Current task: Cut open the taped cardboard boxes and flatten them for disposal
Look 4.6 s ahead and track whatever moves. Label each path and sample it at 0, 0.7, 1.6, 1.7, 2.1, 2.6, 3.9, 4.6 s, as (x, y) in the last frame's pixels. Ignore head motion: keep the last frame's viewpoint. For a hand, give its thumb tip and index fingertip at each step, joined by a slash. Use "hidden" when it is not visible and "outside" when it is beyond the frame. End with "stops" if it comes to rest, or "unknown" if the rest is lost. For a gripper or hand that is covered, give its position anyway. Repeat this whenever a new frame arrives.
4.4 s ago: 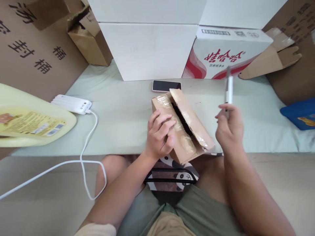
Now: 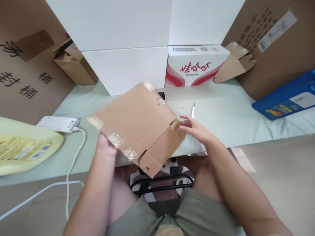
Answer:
small taped brown cardboard box: (138, 128) (136, 113) (168, 108) (231, 98) (278, 71) (227, 70) stops
small brown cardboard box with clear tape: (76, 64) (76, 64) (76, 64) (76, 64) (76, 64) (76, 64) (72, 69) (102, 129)
right hand: (178, 128)/(178, 119) (182, 119)/(181, 123) (199, 125)/(201, 128) (224, 125)/(227, 129) (266, 98)/(272, 104) (219, 89)/(223, 86) (80, 77)/(83, 67) (140, 128)/(138, 118)

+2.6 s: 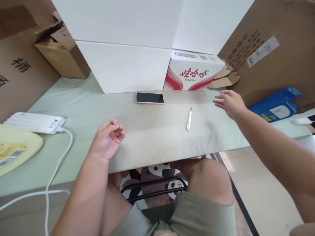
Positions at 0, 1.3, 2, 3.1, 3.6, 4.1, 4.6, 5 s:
small brown cardboard box with clear tape: (63, 54) (60, 59) (103, 133) (122, 132) (150, 115) (140, 120) stops
white utility knife: (189, 119) (189, 119) (189, 119) (189, 119) (189, 119) (189, 119) (189, 119) (178, 119)
left hand: (120, 126)/(114, 126) (61, 130)/(67, 133) (64, 128)/(67, 117) (81, 116)/(87, 113) (131, 131)/(133, 146) (131, 139)/(135, 124) (129, 138)/(139, 127) (130, 137)/(140, 127)
right hand: (216, 97)/(220, 94) (70, 69)/(73, 58) (143, 133)/(142, 121) (161, 137)/(151, 135) (168, 139)/(161, 125) (159, 147)/(153, 136) (178, 126)/(175, 125) (175, 131)/(175, 132)

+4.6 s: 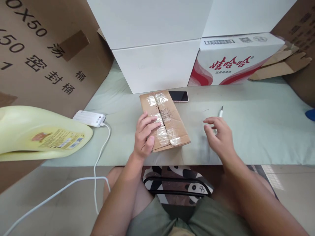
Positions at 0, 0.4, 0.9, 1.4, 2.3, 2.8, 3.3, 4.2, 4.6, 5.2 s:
small brown cardboard box with clear tape: (165, 121) (165, 121) (165, 121) (167, 121) (163, 120) (166, 121) (162, 120) (157, 117) (156, 117) (153, 118)
white utility knife: (220, 115) (205, 117) (202, 116) (218, 127) (183, 139) (202, 156) (205, 131) (207, 115) stops
left hand: (153, 136)/(162, 126) (154, 135)/(163, 125) (154, 134)/(162, 125) (159, 137)/(166, 125) (160, 138)/(167, 127) (160, 138)/(167, 127) (152, 135)/(158, 124) (147, 132)/(153, 124) (147, 131)/(153, 123) (144, 128)/(147, 122)
right hand: (204, 127)/(202, 124) (200, 131)/(200, 132) (211, 122)/(207, 116) (200, 138)/(205, 127) (178, 137)/(173, 138) (194, 148)/(190, 155) unknown

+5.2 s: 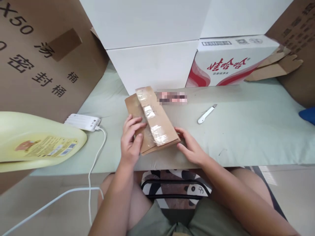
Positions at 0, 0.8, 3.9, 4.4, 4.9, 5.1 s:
small brown cardboard box with clear tape: (152, 121) (151, 118) (171, 157) (174, 159) (161, 141) (162, 134)
left hand: (142, 133)/(145, 126) (149, 147)/(135, 119) unknown
right hand: (176, 144)/(173, 130) (173, 144)/(171, 130) (200, 136)/(195, 121) (198, 133)/(197, 134) (192, 136)/(189, 134) (202, 124)/(197, 125)

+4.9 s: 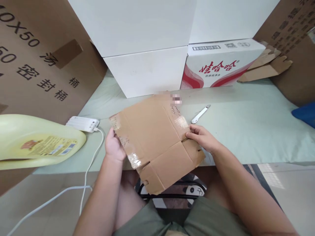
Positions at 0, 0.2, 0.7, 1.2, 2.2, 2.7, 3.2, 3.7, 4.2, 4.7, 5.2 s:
small brown cardboard box with clear tape: (157, 141) (157, 135) (176, 121) (211, 102) (260, 75) stops
small brown cardboard box with tear strip: hidden hidden hidden hidden (68, 58) (68, 58) (68, 58) (59, 80) (35, 125) (72, 134) (84, 135)
left hand: (120, 122)/(130, 126) (131, 130)/(129, 124) (137, 127)/(136, 123) (135, 123)/(132, 133) (123, 127)/(116, 141) (119, 122)/(115, 137) (98, 131)/(98, 146) (87, 132)/(89, 148) (70, 135)/(77, 134) (98, 130)/(111, 122) (119, 125)/(109, 113)
right hand: (183, 135)/(182, 134) (192, 124)/(189, 125) (215, 144)/(212, 143) unknown

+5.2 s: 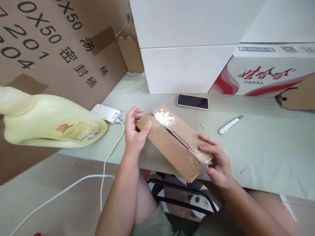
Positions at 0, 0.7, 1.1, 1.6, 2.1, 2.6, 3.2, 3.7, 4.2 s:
small brown cardboard box with tear strip: (175, 142) (175, 155) (167, 141) (251, 115) (263, 140) (225, 141) (227, 144) (216, 143) (210, 144)
white utility knife: (230, 125) (230, 125) (230, 125) (230, 125) (230, 125) (228, 124) (244, 124) (219, 141) (211, 139)
left hand: (151, 122)/(140, 107) (151, 123)/(152, 113) (133, 116)/(137, 112) (166, 121)/(174, 136) (172, 137)/(177, 123) (170, 135)/(177, 123) (172, 136)/(178, 124) stops
right hand: (206, 169)/(198, 149) (205, 170)/(198, 152) (213, 147)/(203, 134) (219, 162)/(212, 138) (213, 164)/(206, 155) (219, 134)/(220, 128) (252, 132)/(251, 129) (227, 145)/(221, 144) (222, 147)/(212, 145)

